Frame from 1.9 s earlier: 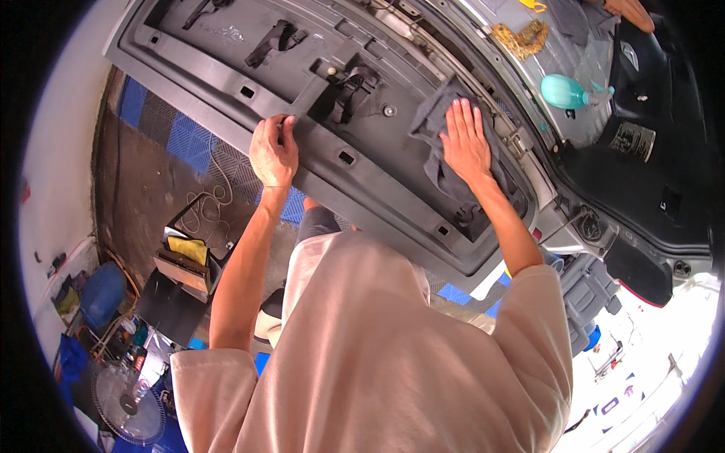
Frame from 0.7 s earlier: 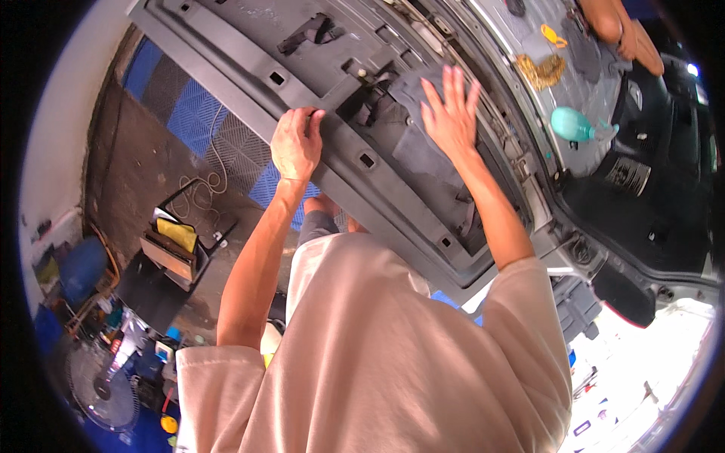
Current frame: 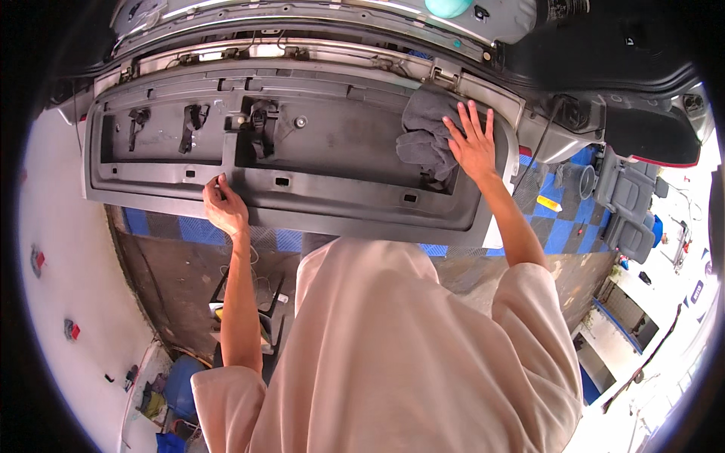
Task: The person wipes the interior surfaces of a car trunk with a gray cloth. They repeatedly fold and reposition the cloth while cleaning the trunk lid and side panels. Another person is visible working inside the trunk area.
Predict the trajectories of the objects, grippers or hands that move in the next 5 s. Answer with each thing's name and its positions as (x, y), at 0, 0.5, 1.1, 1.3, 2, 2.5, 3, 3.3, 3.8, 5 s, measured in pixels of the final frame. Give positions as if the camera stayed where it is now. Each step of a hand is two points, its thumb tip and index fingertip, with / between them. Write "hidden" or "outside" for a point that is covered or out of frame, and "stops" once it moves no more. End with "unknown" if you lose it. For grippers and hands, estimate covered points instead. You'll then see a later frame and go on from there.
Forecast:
gray cloth: (428, 130) (386, 117) (431, 125) (442, 140) (472, 203) (473, 176) (471, 173) (474, 174) (475, 174) (395, 110)
right hand: (446, 139)/(438, 115) (346, 119)/(347, 94) (436, 136)/(448, 122) (458, 152)/(459, 136) (470, 197)/(487, 188) (458, 157)/(472, 145) (459, 150)/(479, 141) (458, 148)/(479, 137) (459, 155)/(478, 144) (362, 108)/(351, 86)

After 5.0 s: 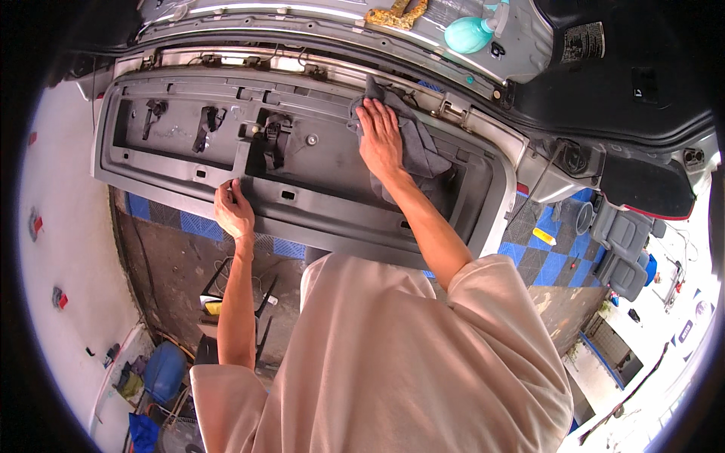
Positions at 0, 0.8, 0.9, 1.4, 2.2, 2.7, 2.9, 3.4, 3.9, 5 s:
gray cloth: (402, 138) (357, 137) (353, 135) (355, 136) (295, 117) (291, 117) (292, 117) (315, 114) (486, 216) (485, 252)
left hand: (235, 180)/(233, 184) (243, 178)/(240, 183) (243, 179)/(239, 183) (244, 177)/(240, 183) (245, 176)/(241, 182) (247, 177)/(243, 182) (246, 176)/(242, 182) (239, 175)/(238, 179) (362, 154)/(357, 149) (351, 137)/(352, 128)
right hand: (372, 132)/(364, 110) (348, 107)/(340, 91) (336, 103)/(332, 87) (356, 114)/(351, 99) (270, 93)/(263, 72) (267, 86)/(283, 70) (274, 88)/(289, 73) (336, 95)/(346, 84) (528, 226)/(525, 213) (520, 269)/(525, 257)

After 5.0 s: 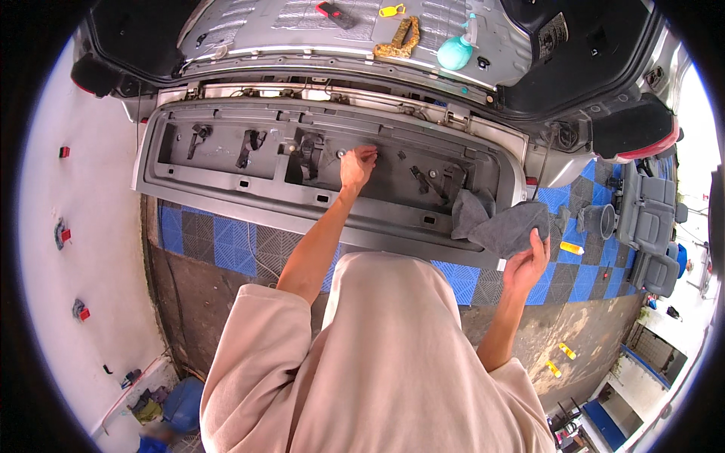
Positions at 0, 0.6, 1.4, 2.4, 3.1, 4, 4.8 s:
gray cloth: (501, 224) (469, 222) (298, 219) (295, 195) (278, 204) (300, 211) (297, 206)
small metal bolt: (291, 147) (291, 147) (291, 147) hidden (308, 154) (379, 148) (379, 148)
left hand: (374, 154)/(374, 148) (426, 247)/(436, 209) (255, 233)/(246, 220) (287, 161)/(285, 162) (313, 162)/(307, 158) (290, 223)/(295, 200) (303, 211)/(307, 184)
right hand: (536, 232)/(538, 223) (480, 245)/(488, 225) (347, 215)/(355, 217) (356, 185)/(344, 185) (299, 212)/(308, 209) (356, 197)/(351, 198) (339, 183)/(343, 178)

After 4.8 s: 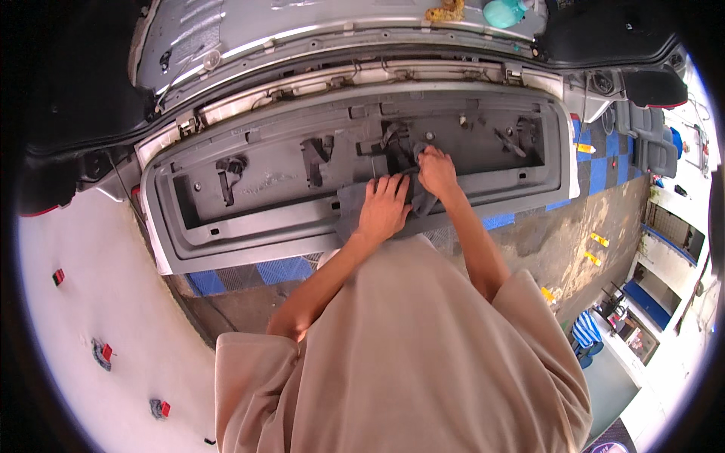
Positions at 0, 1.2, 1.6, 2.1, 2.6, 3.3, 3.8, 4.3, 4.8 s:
gray cloth: (391, 202) (382, 193) (383, 180) (403, 163) (403, 163) (394, 169) (365, 185) (288, 211) (319, 198)
left hand: (409, 207)/(406, 178) (390, 185)/(384, 165) (398, 185)/(394, 166) (404, 181)/(399, 166) (404, 180)/(396, 165) (396, 171)/(384, 157) (361, 180)/(348, 170) (271, 193)/(268, 189) (313, 197)/(306, 185)
right hand: (419, 162)/(419, 156) (394, 126)/(397, 126) (399, 122)/(405, 131) (433, 115)/(433, 124) (419, 108)/(421, 109) (380, 110)/(378, 102) (350, 114)/(356, 115) (274, 138)/(279, 135) (316, 122)/(322, 122)

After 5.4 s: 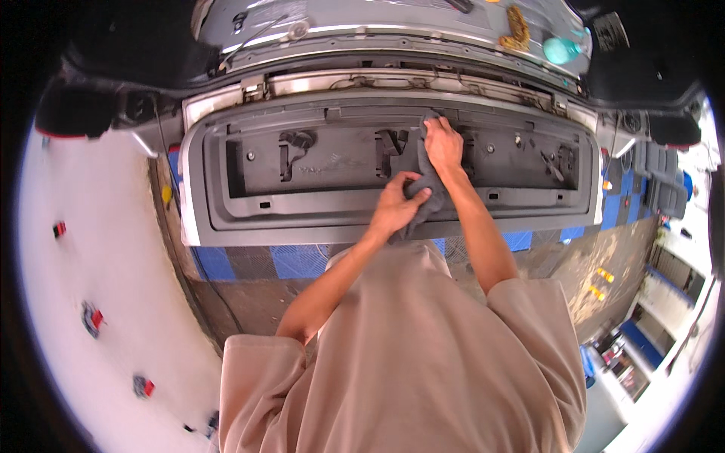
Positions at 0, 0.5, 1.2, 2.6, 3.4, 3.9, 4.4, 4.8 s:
gray cloth: (426, 187) (386, 201) (392, 189) (364, 189) (301, 195) (387, 190) (333, 178) (336, 190)
left hand: (428, 192)/(416, 179) (377, 189)/(363, 183) (381, 180)/(390, 178) (355, 182)/(359, 183) (284, 186)/(291, 183) (372, 192)/(371, 184) (312, 221)/(306, 207) (297, 230)/(288, 217)
right hand: (427, 125)/(430, 126) (342, 135)/(340, 128) (351, 131)/(352, 129) (339, 130)/(345, 129) (277, 143)/(276, 136) (387, 125)/(390, 125) (397, 143)/(386, 133) (397, 156)/(386, 146)

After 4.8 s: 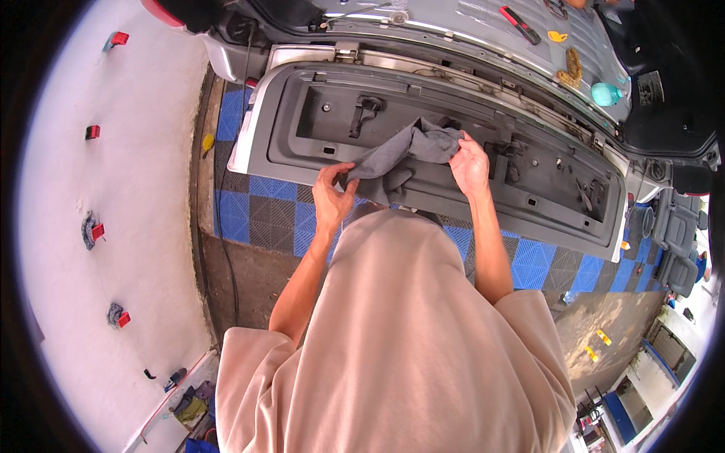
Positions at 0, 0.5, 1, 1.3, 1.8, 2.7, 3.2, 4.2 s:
gray cloth: (402, 153) (412, 174) (437, 162) (415, 158) (420, 200) (377, 143) (403, 143) (434, 141)
left hand: (354, 180)/(350, 165) (347, 153)/(347, 143) (396, 168)/(405, 176) (359, 158)/(359, 151) (370, 173)/(376, 168) (326, 141)/(317, 151) (350, 143)/(341, 154) (391, 154)/(379, 162)
right hand: (462, 139)/(453, 129) (447, 148)/(427, 137) (470, 141)/(453, 129) (465, 155)/(455, 141) (437, 219)/(447, 200) (395, 110)/(396, 109) (421, 108)/(426, 119) (442, 116)/(450, 123)

